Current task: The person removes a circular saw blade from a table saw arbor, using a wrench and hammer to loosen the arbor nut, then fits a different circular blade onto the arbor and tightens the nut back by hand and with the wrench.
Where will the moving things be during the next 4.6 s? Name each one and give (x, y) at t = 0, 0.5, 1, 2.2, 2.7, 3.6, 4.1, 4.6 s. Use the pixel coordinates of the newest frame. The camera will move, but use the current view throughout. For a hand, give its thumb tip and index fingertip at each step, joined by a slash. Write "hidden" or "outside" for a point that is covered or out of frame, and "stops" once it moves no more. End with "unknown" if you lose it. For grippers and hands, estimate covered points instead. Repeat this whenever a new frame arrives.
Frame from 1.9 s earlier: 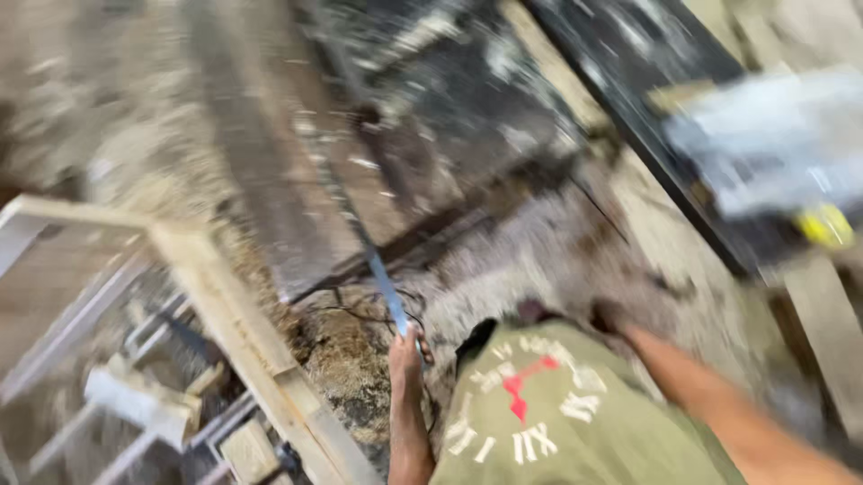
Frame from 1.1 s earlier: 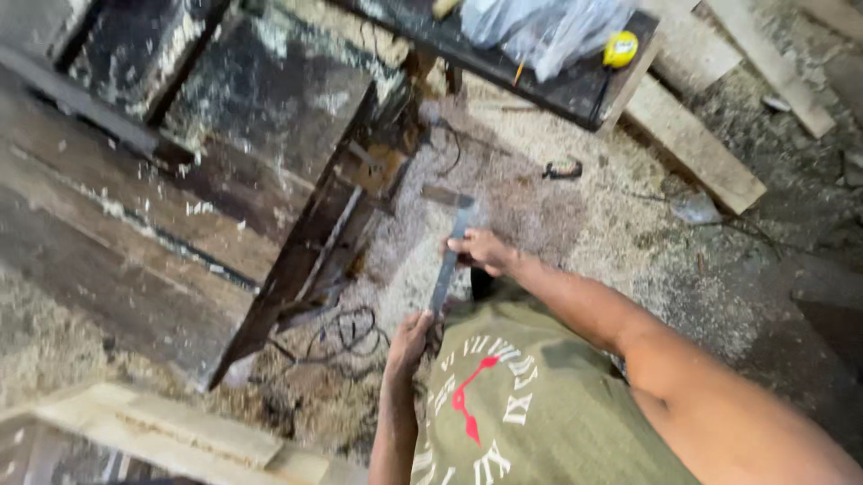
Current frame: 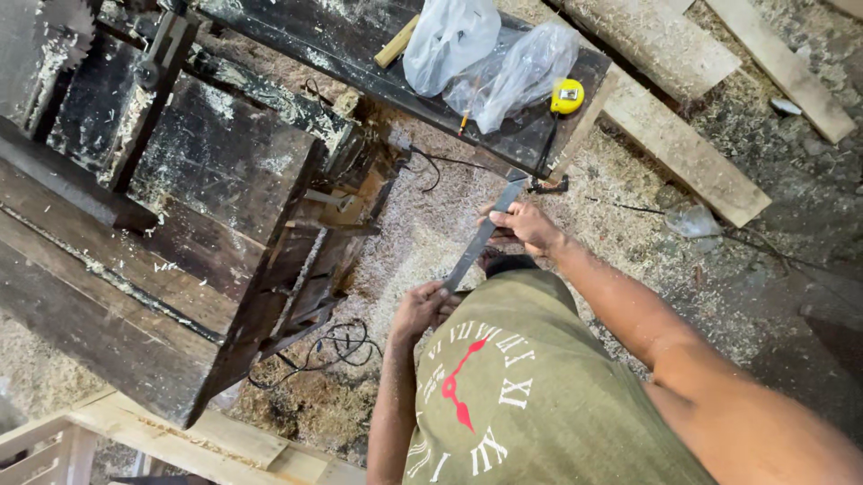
steel try square: (485, 232) (480, 207) (443, 213) (563, 144) (559, 115) hidden hidden hidden
dark wooden saw table top: (135, 209) (135, 209) (135, 209) (135, 209) (135, 209) (135, 209) (135, 209) (97, 214)
left hand: (446, 289)/(454, 293) (429, 260)/(435, 266) (405, 269)/(409, 274) (444, 312)/(450, 331) (415, 327)/(426, 333) (118, 411)/(139, 403) (106, 403)/(145, 401) (138, 382)/(178, 363)
right hand: (492, 215)/(480, 213) (495, 184)/(485, 180) (453, 188)/(444, 184) (558, 103)/(567, 93) (549, 123)/(567, 130) (279, 325)/(296, 313) (193, 358)/(207, 361) (151, 376)/(155, 386)

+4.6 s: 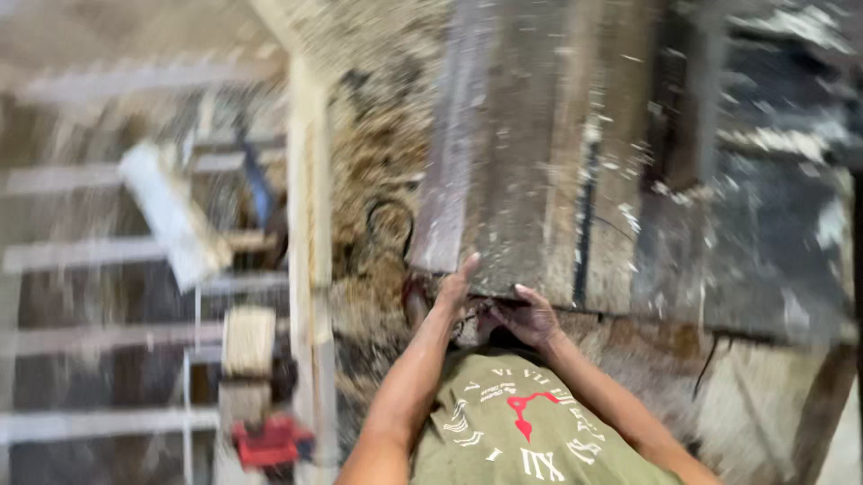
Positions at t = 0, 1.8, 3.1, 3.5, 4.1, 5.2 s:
dark wooden saw table top: (654, 168) hidden hidden hidden hidden outside
right hand: (515, 280)/(492, 277) (464, 197)/(486, 219) outside (447, 53)/(486, 37) (429, 347)/(430, 356) (473, 476)/(464, 477)

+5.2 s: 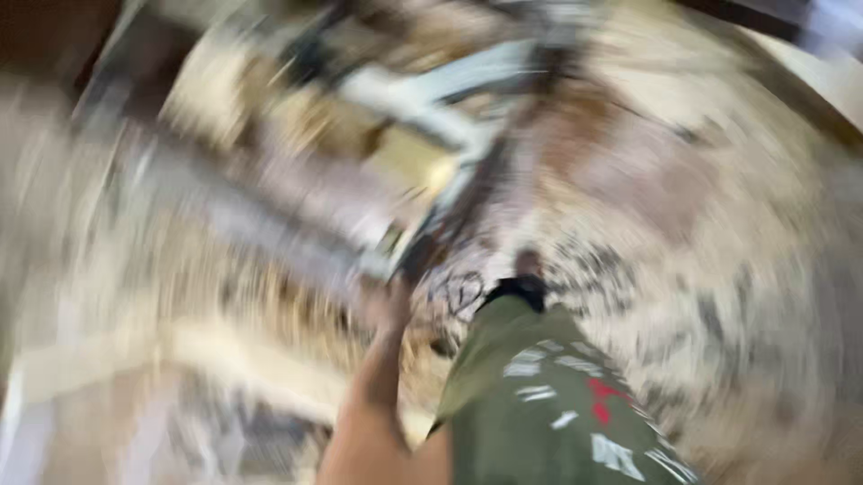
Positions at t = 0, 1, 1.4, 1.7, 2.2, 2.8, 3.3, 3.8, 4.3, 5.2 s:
claw hammer: hidden outside outside outside outside hidden hidden (374, 306) (462, 253) (351, 133)
left hand: (400, 268)/(360, 268) (545, 372)/(552, 375) (522, 406)/(534, 410) (439, 462)/(439, 460) (413, 462)/(413, 467) (479, 387)/(474, 390) (561, 354)/(572, 372) (355, 277)/(358, 284) (439, 220)/(442, 223) (348, 108)/(351, 122)
right hand: (585, 349)/(586, 356) (573, 158)/(555, 161) (613, 188)/(603, 185) (544, 269)/(542, 258) (536, 327)/(540, 308) (585, 270)/(584, 267) (629, 198)/(636, 195) (545, 88)/(540, 81) (354, 25)/outside (354, 34)/(353, 28)

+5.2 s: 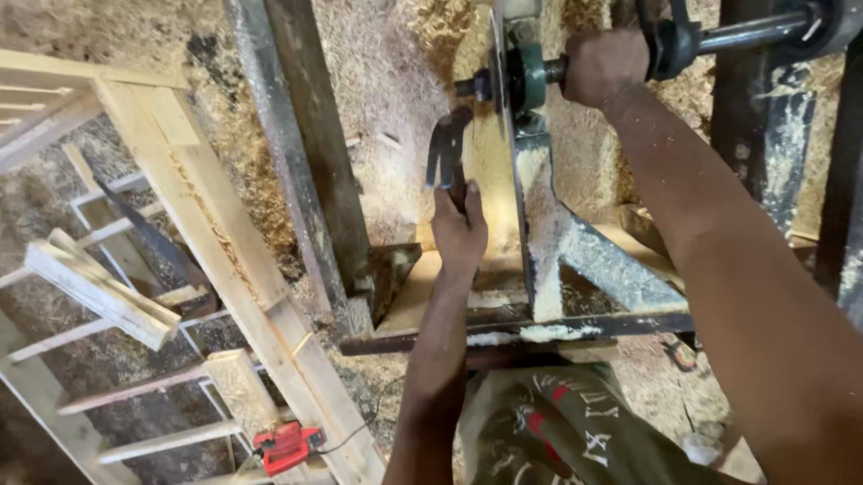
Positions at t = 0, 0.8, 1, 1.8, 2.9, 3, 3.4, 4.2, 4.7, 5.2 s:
claw hammer: (454, 175) (467, 220) (459, 194) (423, 192) (527, 304) (532, 303) (532, 304) (533, 311) stops
left hand: (473, 189)/(462, 192) (478, 188)/(468, 195) (470, 179)/(460, 182) (469, 173)/(457, 173) (535, 317)/(517, 305) (544, 317)/(526, 305) (547, 309)/(526, 299) (496, 67)/(490, 64) (494, 73)/(490, 43) (489, 76)/(489, 83)

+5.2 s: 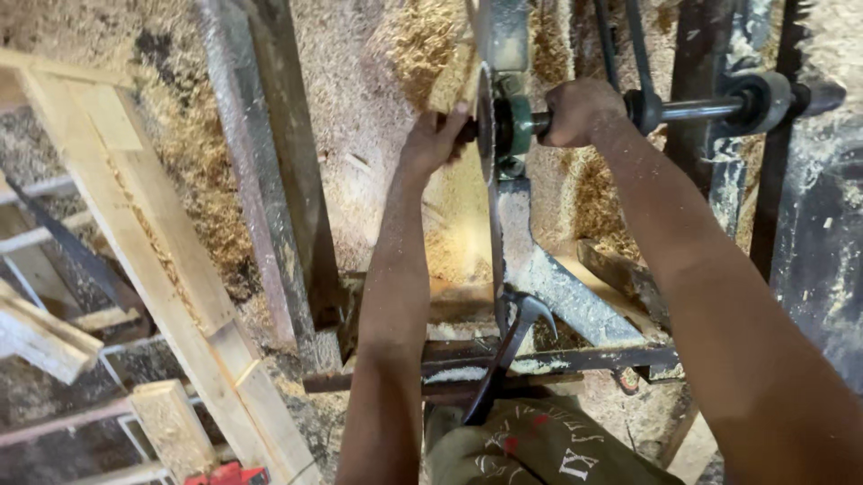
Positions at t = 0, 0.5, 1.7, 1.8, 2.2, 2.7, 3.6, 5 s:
dark arbor nut: (468, 129) (462, 133) (455, 129) (458, 131) (454, 132) stops
left hand: (469, 120)/(467, 125) (465, 130)/(459, 105) (462, 133)/(455, 108) (446, 116)/(454, 130) (482, 141)/(473, 111) (462, 117)/(457, 115) (442, 99)/(437, 95) (454, 116)/(456, 109)

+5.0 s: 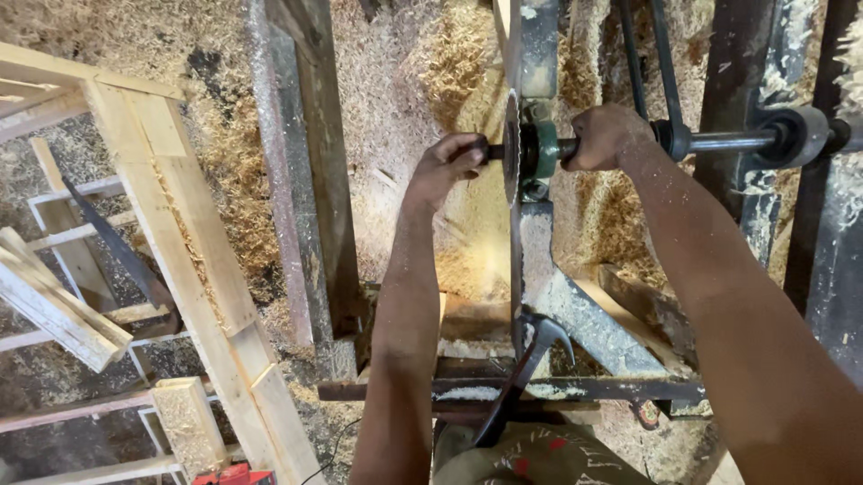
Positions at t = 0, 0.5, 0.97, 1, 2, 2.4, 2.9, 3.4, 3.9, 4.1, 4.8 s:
dark arbor nut: (479, 152) (477, 149) (475, 145) (475, 145) (477, 139) (477, 142) (478, 141) (478, 141) (474, 138) (472, 138) (477, 126)
left hand: (484, 143)/(485, 135) (494, 133)/(492, 133) (493, 129)/(490, 123) (492, 129)/(489, 122) (479, 115)/(475, 129) (488, 118)/(491, 134) (487, 134)/(490, 150) (492, 116)/(486, 155) (500, 134)/(493, 114) (500, 140)/(492, 118) (494, 94)/(487, 108)
right hand: (568, 171)/(589, 152) (562, 168)/(589, 156) (563, 161)/(584, 147) (563, 161)/(585, 147) (571, 147)/(587, 131) (575, 144)/(577, 124) (567, 151)/(580, 136) (568, 147)/(580, 138) (567, 156)/(589, 149) (568, 153)/(588, 142) (567, 155)/(580, 132)

